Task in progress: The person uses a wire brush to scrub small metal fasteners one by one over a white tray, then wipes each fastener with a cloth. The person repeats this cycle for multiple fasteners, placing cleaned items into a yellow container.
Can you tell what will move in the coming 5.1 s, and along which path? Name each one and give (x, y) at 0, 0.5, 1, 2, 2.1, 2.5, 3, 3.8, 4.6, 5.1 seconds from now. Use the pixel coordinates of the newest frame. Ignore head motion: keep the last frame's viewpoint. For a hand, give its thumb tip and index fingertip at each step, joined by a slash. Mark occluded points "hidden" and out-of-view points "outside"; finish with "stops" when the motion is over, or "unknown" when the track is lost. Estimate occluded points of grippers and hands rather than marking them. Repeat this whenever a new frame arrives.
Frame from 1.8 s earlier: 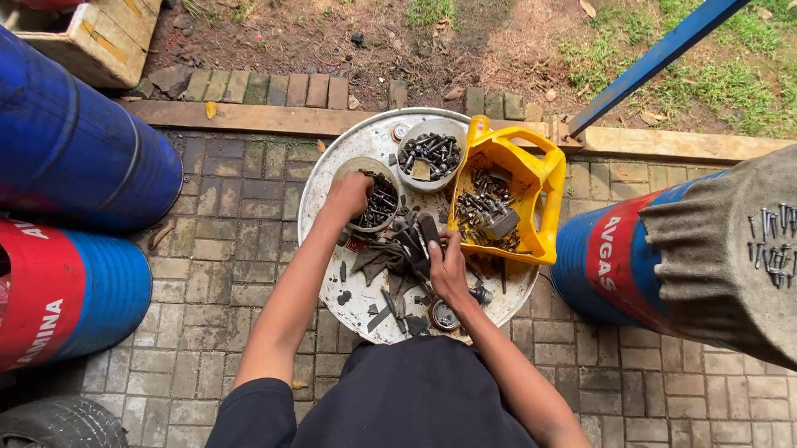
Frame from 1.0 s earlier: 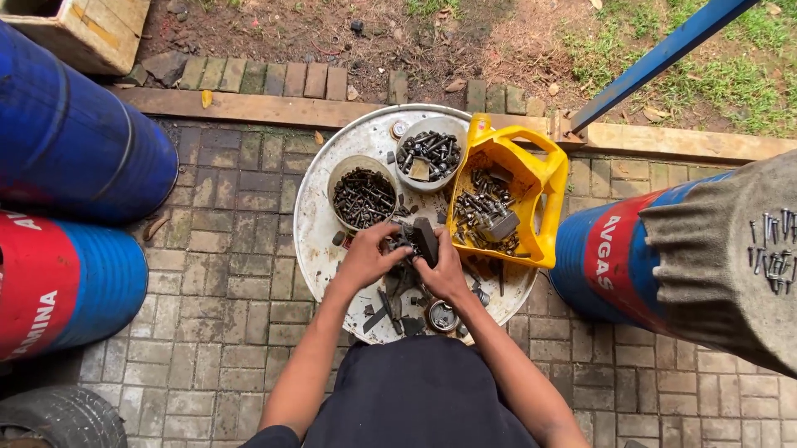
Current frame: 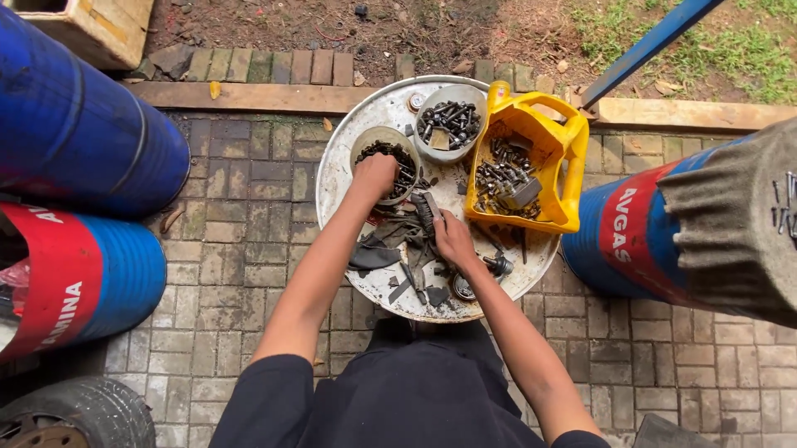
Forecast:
wire brush: (427, 217) (434, 211) (460, 218) (494, 212) (491, 211) (476, 239) (495, 220) (490, 214) (503, 186) (498, 216)
small metal bolt: hidden hidden (404, 196) (464, 240) (463, 233) (462, 228) (461, 221) (465, 224) (468, 230) (461, 218)
left hand: (388, 178)/(392, 181) (388, 176)/(389, 177) (405, 200)/(412, 192) (464, 248)/(472, 248) (461, 243)/(469, 245) (465, 242)/(475, 252) (452, 230)/(466, 248) (454, 236)/(464, 258) (453, 240)/(461, 258) (448, 225)/(459, 251)
right hand: (432, 216)/(433, 211) (423, 226)/(437, 208) (457, 203)/(454, 218) (482, 194)/(478, 211) (535, 188)/(487, 213) (499, 238)/(491, 231) (530, 200)/(507, 212) (519, 208)/(496, 207) (531, 185)/(515, 183) (528, 216)/(502, 205)

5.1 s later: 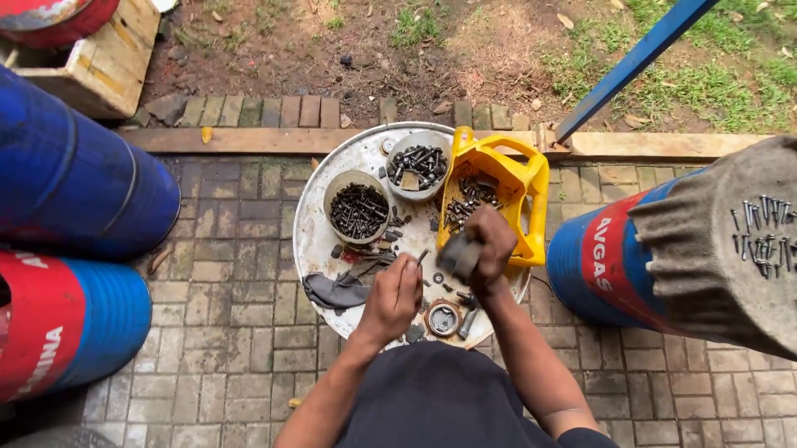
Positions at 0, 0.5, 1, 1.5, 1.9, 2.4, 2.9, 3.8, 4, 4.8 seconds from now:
wire brush: (460, 254) (435, 279) (458, 223) (459, 271) (463, 277) (417, 264) (411, 278) (412, 276) (438, 257) (483, 220)
small metal bolt: (422, 258) (421, 266) (420, 275) (431, 250) (430, 251) (374, 232) (360, 239) (373, 224) (391, 215) (433, 260)
left hand: (409, 265)/(422, 289) (421, 266)/(433, 284) (409, 281)/(421, 304) (419, 257)/(430, 281) (421, 261)/(430, 280) (371, 243)/(391, 255) (354, 248)/(375, 255) (365, 232)/(385, 246) (390, 223)/(407, 233) (435, 260)/(441, 288)
right hand: (485, 253)/(465, 243) (457, 286)/(442, 260) (491, 227)/(473, 216) (489, 283)/(461, 251) (494, 288)/(463, 257) (436, 249)/(419, 265) (425, 257)/(426, 304) (419, 263)/(413, 303) (445, 268)/(435, 291) (424, 251)/(452, 255)

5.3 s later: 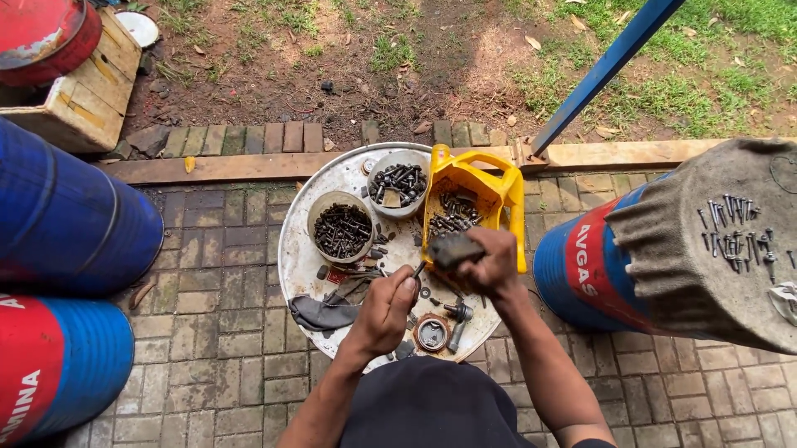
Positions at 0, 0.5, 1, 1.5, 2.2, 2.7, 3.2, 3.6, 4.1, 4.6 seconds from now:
wire brush: (453, 250) (461, 257) (442, 296) (433, 311) (455, 263) (433, 301) (426, 307) (425, 312) (429, 293) (437, 274)
small metal bolt: (418, 270) (412, 270) (411, 268) (420, 280) (406, 275) (409, 270) hidden hidden hidden (407, 284)
left hand: (406, 280)/(412, 304) (402, 282)/(408, 309) (406, 279)/(398, 302) (413, 287)/(411, 309) (401, 289)/(390, 310) (403, 283)/(398, 303) (412, 293)/(412, 314) (408, 294)/(413, 315) (415, 292)/(413, 312) (407, 293)/(402, 315)
right hand: (458, 277)/(463, 249) (469, 289)/(464, 257) (450, 325)/(451, 288) (444, 337)/(449, 294) (465, 283)/(463, 262) (444, 326)/(444, 289) (436, 333)/(435, 296) (434, 339)/(437, 301) (436, 316)/(440, 287) (440, 295)/(448, 277)

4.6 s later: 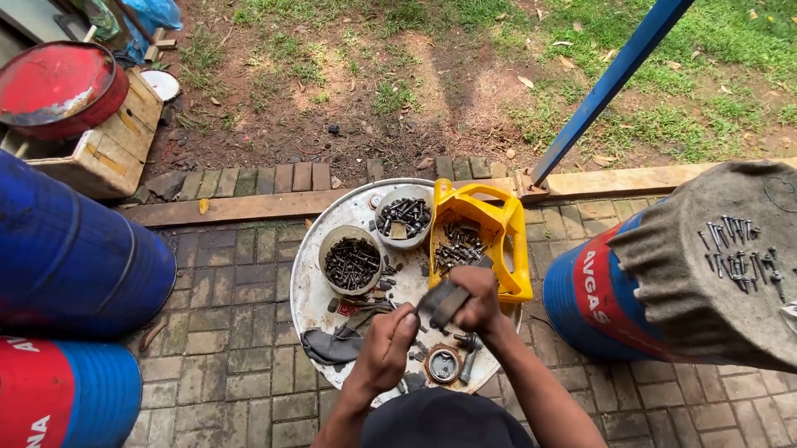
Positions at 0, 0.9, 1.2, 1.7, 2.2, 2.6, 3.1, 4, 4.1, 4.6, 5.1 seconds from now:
wire brush: (443, 300) (446, 289) (435, 331) (438, 305) (446, 288) (442, 304) (444, 300) (446, 311) (433, 335) (443, 314) (446, 289)
small metal bolt: (415, 310) (413, 318) (412, 321) (408, 313) (409, 313) (410, 311) (409, 304) (410, 304) (410, 307) (414, 325) (407, 326)
left hand: (415, 319)/(411, 341) (404, 327)/(393, 351) (413, 325)/(410, 349) (407, 326)/(405, 340) (406, 327)/(405, 338) (407, 323)/(406, 333) (404, 316)/(406, 322) (408, 316)/(405, 329) (415, 330)/(415, 343) (416, 336)/(412, 357) (405, 338)/(397, 363)
right hand: (447, 319)/(454, 303) (451, 305)/(452, 294) (446, 353)/(444, 322) (441, 323)/(448, 306) (455, 308)/(461, 294) (449, 326)/(456, 304) (449, 321)/(456, 301) (452, 331)/(449, 307) (444, 356)/(442, 320) (451, 332)/(448, 307) (451, 308)/(451, 292)

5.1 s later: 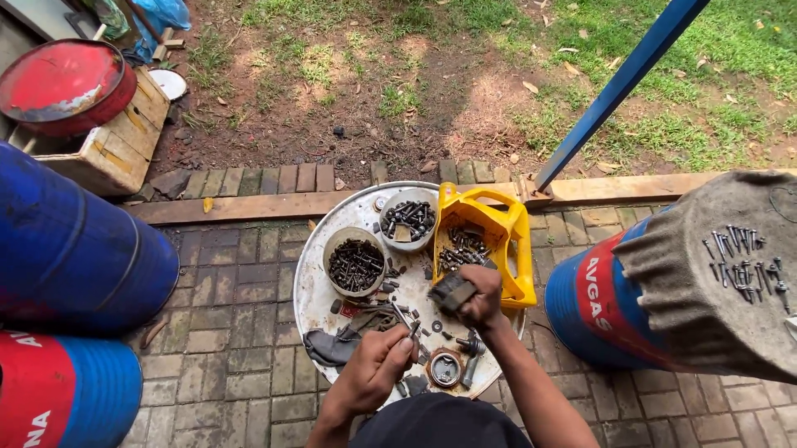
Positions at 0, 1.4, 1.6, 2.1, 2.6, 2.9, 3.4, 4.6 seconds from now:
wire brush: (452, 292) (450, 294) (431, 338) (435, 309) (446, 275) (429, 309) (439, 290) (431, 332)
small metal bolt: (413, 329) (397, 331) (400, 329) (407, 324) (410, 316) (409, 312) (407, 306) hidden
left hand: (411, 340)/(403, 365) (394, 339)/(384, 363) (409, 326)/(403, 347) (408, 330)/(397, 355) (408, 329)/(400, 352) (416, 316)/(423, 315) (408, 318)/(417, 316) (417, 325)/(423, 332)
right hand: (457, 311)/(457, 296) (452, 310)/(455, 300) (441, 357)/(440, 324) (449, 328)/(441, 294) (452, 292)/(456, 282) (440, 330)/(443, 299) (437, 300)/(451, 293) (437, 354)/(439, 323)

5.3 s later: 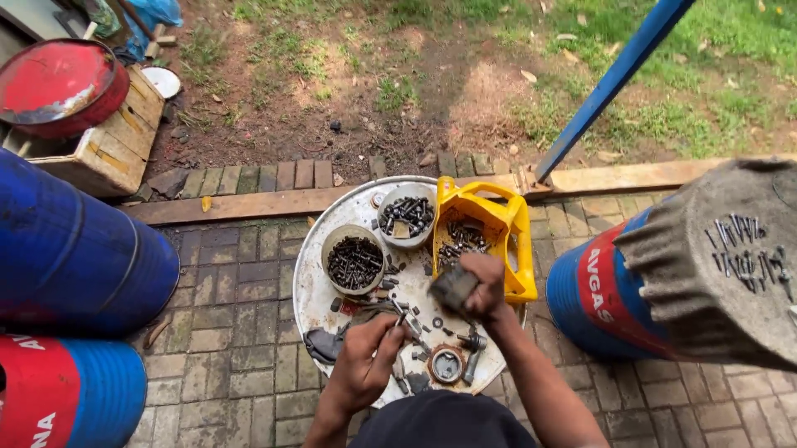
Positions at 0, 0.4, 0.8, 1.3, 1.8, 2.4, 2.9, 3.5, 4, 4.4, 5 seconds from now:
wire brush: (453, 289) (446, 291) (452, 286) (455, 315) (457, 305) (473, 289) (431, 328) (437, 318) (450, 300) (447, 311) (453, 300)
small metal bolt: (401, 320) (405, 318) (413, 325) (414, 312) (412, 306) (418, 317) (414, 297) (413, 311) (413, 325) (415, 329) (408, 310)
left hand: (400, 330)/(411, 338) (403, 329)/(405, 346) (410, 337)/(412, 359) (410, 323)/(409, 345) (411, 320)/(415, 329) (422, 327)/(427, 341) (421, 318)/(419, 332) (421, 325)/(422, 335) (409, 336)/(403, 355) (413, 341)/(409, 357) (405, 322)/(401, 342)
right hand: (439, 290)/(458, 290) (456, 315)/(455, 290) (461, 310)/(463, 282) (471, 339)/(463, 299) (442, 344)/(444, 311) (418, 317)/(420, 312) (416, 343)/(435, 324) (434, 341)/(447, 307) (439, 317)/(456, 297) (450, 326)/(457, 301) (443, 305)/(458, 289)

